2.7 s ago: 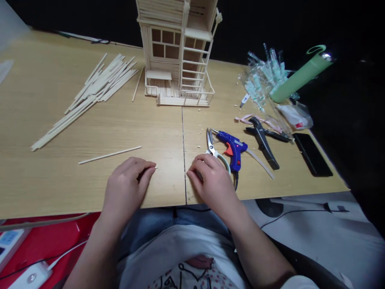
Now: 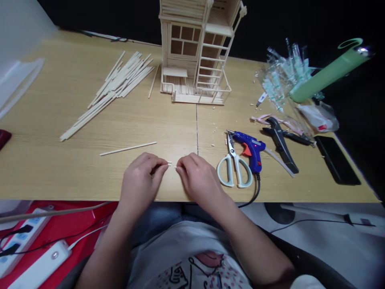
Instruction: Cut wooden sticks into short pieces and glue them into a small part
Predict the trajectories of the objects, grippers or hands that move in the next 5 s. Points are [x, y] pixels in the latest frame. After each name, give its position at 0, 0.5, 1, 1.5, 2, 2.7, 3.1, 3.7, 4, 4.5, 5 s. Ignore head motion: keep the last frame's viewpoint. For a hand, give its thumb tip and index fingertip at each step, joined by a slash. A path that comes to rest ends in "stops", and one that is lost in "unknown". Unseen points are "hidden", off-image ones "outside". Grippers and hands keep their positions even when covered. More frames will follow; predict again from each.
left hand: [166, 164]/[166, 166] [166, 165]/[166, 166] [166, 164]/[165, 163] [167, 165]/[166, 162] [157, 163]/[158, 161] [154, 165]/[155, 165] [165, 171]/[165, 169] [164, 167]/[163, 167] stops
right hand: [179, 166]/[177, 168] [176, 156]/[173, 158] [174, 157]/[170, 159] [178, 157]/[172, 157] [214, 147]/[205, 149] [173, 170]/[167, 172] [177, 170]/[177, 171] [170, 166]/[171, 169] [209, 153]/[206, 154] [226, 146]/[223, 144] [226, 145]/[224, 144]

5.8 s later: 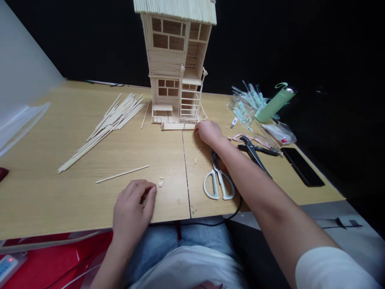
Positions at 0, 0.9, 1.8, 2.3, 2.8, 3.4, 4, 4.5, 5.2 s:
left hand: [153, 189]/[154, 190] [156, 190]/[157, 190] [156, 190]/[156, 190] [156, 189]/[157, 190] [157, 189]/[156, 188] [158, 189]/[157, 189] [158, 189]/[157, 190] [162, 190]/[157, 187] [159, 189]/[157, 185]

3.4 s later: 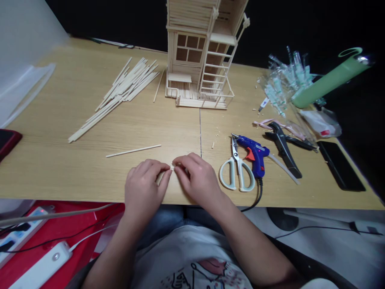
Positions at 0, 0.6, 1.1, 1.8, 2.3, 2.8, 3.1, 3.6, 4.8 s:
left hand: [169, 170]/[168, 170] [170, 170]/[168, 170] [174, 172]/[168, 167] [170, 170]/[168, 166] [169, 170]/[168, 167] [174, 166]/[171, 167] [168, 168]/[166, 169] [135, 169]/[133, 172] [91, 153]/[90, 157]
right hand: [177, 167]/[172, 165] [177, 170]/[171, 170] [180, 168]/[174, 159] [180, 168]/[173, 163] [179, 167]/[173, 164] [181, 167]/[175, 165] [182, 168]/[176, 166] [176, 167]/[177, 166] [182, 170]/[182, 171]

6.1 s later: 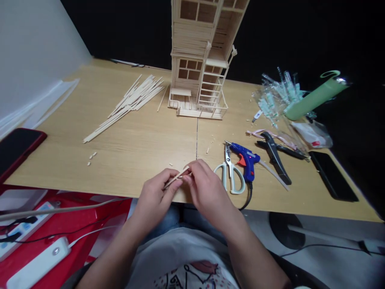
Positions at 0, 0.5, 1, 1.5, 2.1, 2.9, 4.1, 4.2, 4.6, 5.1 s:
long thin wooden stick: [177, 177] [172, 179] [181, 183] [184, 181] [199, 236] [230, 199] [204, 159] stops
left hand: [179, 178]/[182, 180] [182, 179]/[179, 194] [182, 185]/[179, 203] [186, 184]/[181, 205] [180, 194]/[188, 191] [186, 184]/[182, 188] [182, 177]/[181, 178] stops
right hand: [186, 174]/[182, 179] [178, 180]/[178, 179] [185, 172]/[185, 173] [183, 176]/[188, 165] [181, 195]/[177, 173] [187, 179]/[182, 175] [186, 170]/[184, 173] stops

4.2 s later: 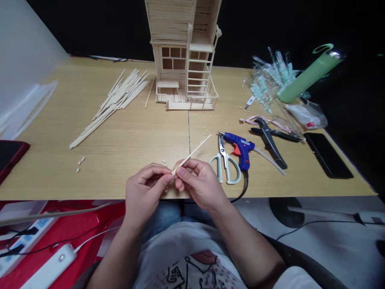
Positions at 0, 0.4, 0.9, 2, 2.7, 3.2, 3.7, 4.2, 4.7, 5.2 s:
long thin wooden stick: [192, 154] [192, 155] [193, 156] [193, 150] [179, 138] [174, 139] [176, 136] [180, 138] [186, 148] [191, 152]
black cutting pliers: [268, 137] [268, 137] [268, 137] [268, 137] [268, 137] [272, 138] [287, 129] [185, 186] [179, 185] [183, 186]
left hand: [173, 174]/[172, 175] [172, 173]/[171, 175] [173, 172]/[171, 175] [168, 171]/[166, 173] [161, 165]/[158, 168] [157, 166]/[153, 167] [159, 163]/[157, 167] [153, 164]/[152, 166] [161, 170]/[159, 174] [166, 170]/[163, 176]
right hand: [175, 167]/[174, 170] [175, 167]/[175, 170] [174, 167]/[174, 171] [177, 171]/[179, 161] [235, 154]/[241, 153] [266, 142]/[282, 126] [283, 145]/[289, 131] [185, 213]/[185, 208] [174, 213]/[176, 201] [177, 209]/[184, 205]

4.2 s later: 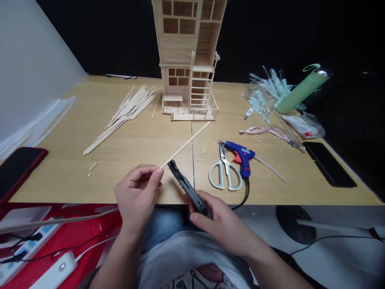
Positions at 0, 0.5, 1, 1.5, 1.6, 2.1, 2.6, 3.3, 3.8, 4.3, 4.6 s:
long thin wooden stick: [185, 145] [190, 155] [195, 158] [193, 168] [191, 174] [188, 183] [191, 181] [229, 152] [212, 166] [192, 182] [188, 183]
black cutting pliers: [189, 189] [183, 189] [187, 190] [185, 196] [184, 202] [180, 208] [180, 207] [233, 168] [223, 149] [204, 169] [195, 170]
left hand: [161, 169]/[159, 171] [168, 175]/[165, 179] [172, 175]/[168, 180] [175, 181]/[171, 186] [174, 187]/[170, 192] [172, 193]/[168, 198] [173, 194]/[169, 198] [165, 169]/[163, 172] [161, 168]/[160, 170] [168, 171]/[169, 174] [173, 176]/[174, 179]
right hand: [189, 216]/[189, 211] [179, 215]/[181, 205] [182, 212]/[188, 209] [179, 213]/[185, 217] [176, 219]/[182, 222] [173, 222]/[179, 230] [171, 222]/[183, 232] [227, 182]/[230, 183] [234, 155]/[233, 152] [209, 186]/[210, 185] [204, 187]/[204, 185]

